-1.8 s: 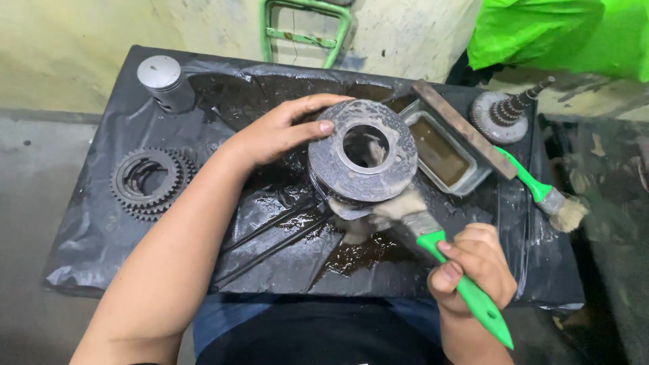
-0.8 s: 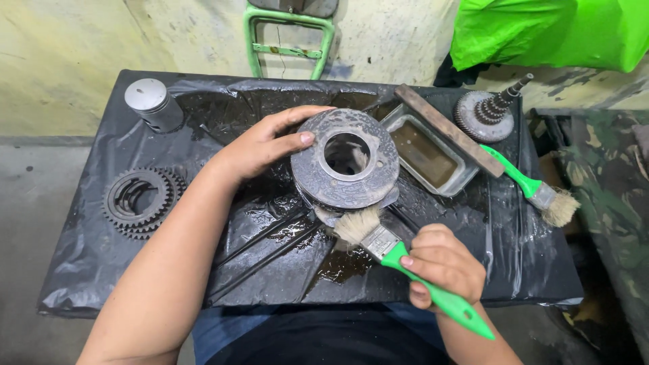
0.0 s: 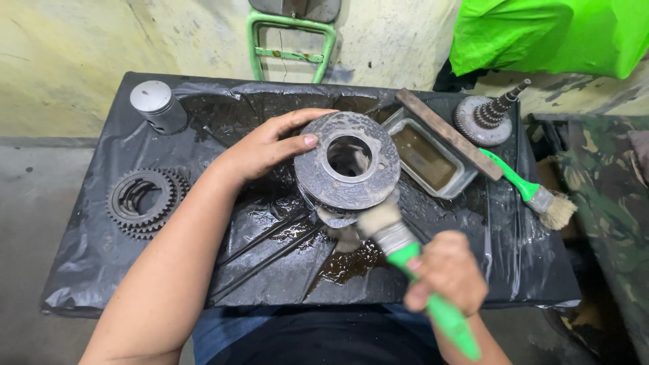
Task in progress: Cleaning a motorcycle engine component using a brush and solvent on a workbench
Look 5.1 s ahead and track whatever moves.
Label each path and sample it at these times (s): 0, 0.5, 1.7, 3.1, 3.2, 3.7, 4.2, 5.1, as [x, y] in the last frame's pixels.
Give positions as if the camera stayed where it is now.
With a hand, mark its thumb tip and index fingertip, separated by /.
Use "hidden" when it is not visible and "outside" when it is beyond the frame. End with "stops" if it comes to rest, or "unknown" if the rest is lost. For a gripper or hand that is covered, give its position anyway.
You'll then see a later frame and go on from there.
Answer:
green-handled paintbrush: [412, 266] [432, 251] [438, 250] [436, 252] [441, 247] [441, 244] [445, 232] [435, 242]
right hand: [416, 283]/[412, 274] [450, 261]/[439, 251] [458, 258]/[448, 252] [453, 261]/[437, 253] [464, 250]/[452, 246] [457, 253]/[450, 246] [455, 237]/[448, 232] [442, 248]/[436, 244]

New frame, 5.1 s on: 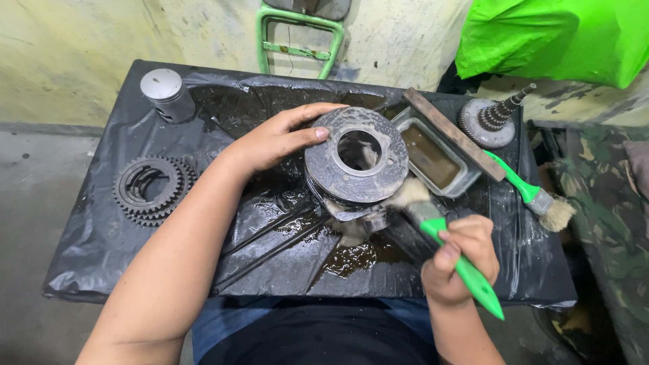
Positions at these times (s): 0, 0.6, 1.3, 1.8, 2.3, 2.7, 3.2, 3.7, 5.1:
green-handled paintbrush: [442, 238] [449, 251] [422, 254] [402, 248] [460, 229] [431, 250] [447, 234] [441, 243] [428, 254]
right hand: [449, 244]/[442, 240] [469, 261]/[455, 254] [438, 269]/[419, 256] [410, 260]/[399, 247] [478, 232]/[473, 235] [455, 263]/[431, 249] [473, 239]/[453, 233] [466, 260]/[443, 246] [452, 275]/[433, 259]

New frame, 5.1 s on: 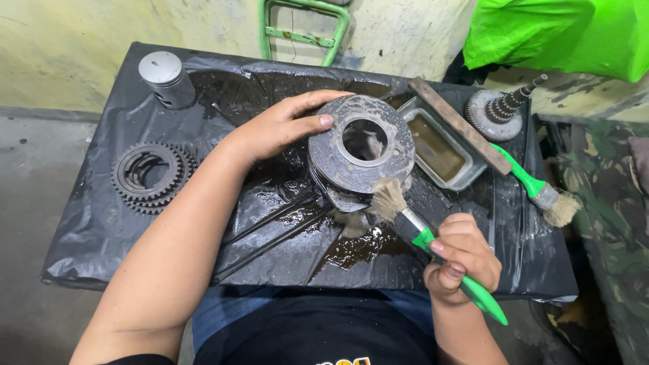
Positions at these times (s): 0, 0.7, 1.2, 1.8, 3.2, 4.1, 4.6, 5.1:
green-handled paintbrush: [432, 246] [461, 237] [432, 240] [465, 223] [445, 236] [438, 235] [494, 152] [449, 131]
right hand: [457, 268]/[437, 252] [494, 259]/[474, 244] [456, 251]/[435, 243] [510, 227]/[478, 223] [467, 259]/[451, 231] [449, 224]/[431, 228] [507, 112]/[481, 140] [442, 124]/[448, 130]

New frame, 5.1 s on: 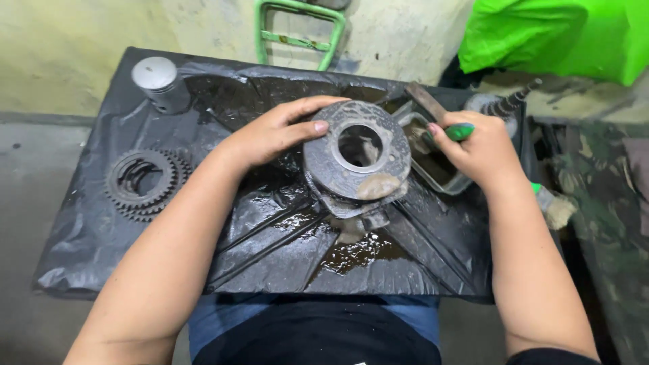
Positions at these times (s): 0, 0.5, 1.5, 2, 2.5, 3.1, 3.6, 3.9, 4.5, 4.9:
green-handled paintbrush: [442, 135] [452, 125] [458, 129] [452, 129] [482, 118] [456, 127] [451, 123] [450, 123] [453, 121] [462, 118]
right hand: [435, 128]/[441, 135] [455, 109]/[447, 116] [466, 105]/[459, 128] [451, 112]/[452, 127] [487, 96]/[476, 111] [452, 110]/[448, 120] [443, 112]/[440, 117] [441, 112]/[438, 114] [448, 108]/[446, 110] [476, 98]/[464, 106]

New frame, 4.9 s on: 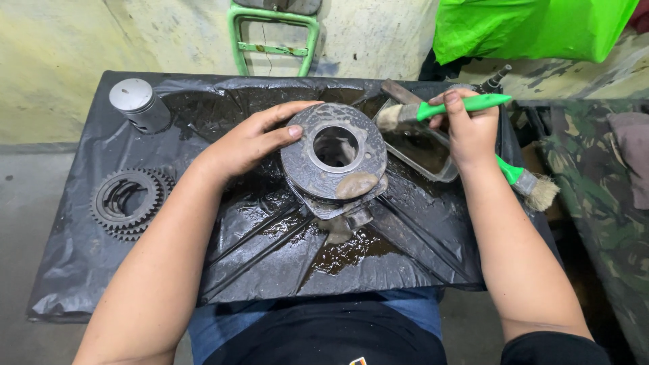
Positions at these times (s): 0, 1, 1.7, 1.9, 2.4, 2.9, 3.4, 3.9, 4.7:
green-handled paintbrush: [438, 109] [438, 107] [422, 113] [421, 113] [453, 97] [435, 103] [434, 105] [410, 136] [427, 148]
left hand: [302, 133]/[319, 106] [303, 135]/[319, 108] [304, 134]/[319, 105] [304, 134]/[320, 106] [303, 133]/[320, 106] [300, 122]/[315, 97] [250, 92]/[283, 114] [264, 76]/[268, 54] [273, 86]/[286, 80]
right hand: [449, 89]/[440, 98] [448, 87]/[443, 97] [426, 99]/[420, 106] [426, 100]/[419, 107] [505, 85]/[470, 90] [489, 98]/[455, 95] [481, 99]/[454, 95] [463, 128]/[429, 124] [468, 114]/[437, 132]

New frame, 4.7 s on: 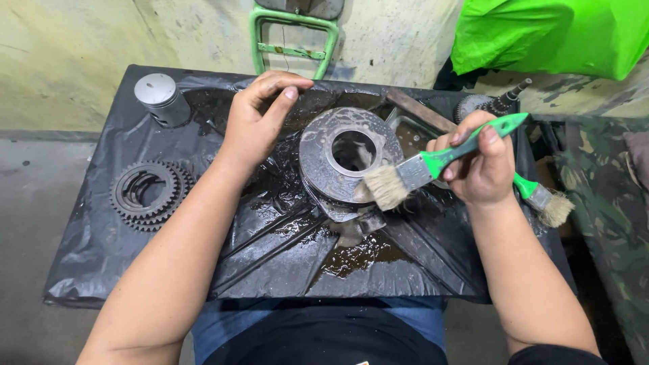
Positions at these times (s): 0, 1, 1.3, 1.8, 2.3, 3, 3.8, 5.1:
green-handled paintbrush: [444, 158] [454, 129] [443, 115] [413, 121] [375, 153] [448, 152] [430, 119] [383, 133]
right hand: [488, 126]/[455, 142] [497, 108]/[476, 116] [477, 109]/[465, 107] [435, 129]/[427, 118] [403, 171]/[388, 150] [493, 125]/[462, 142] [462, 117]/[445, 118] [415, 145]/[397, 136]

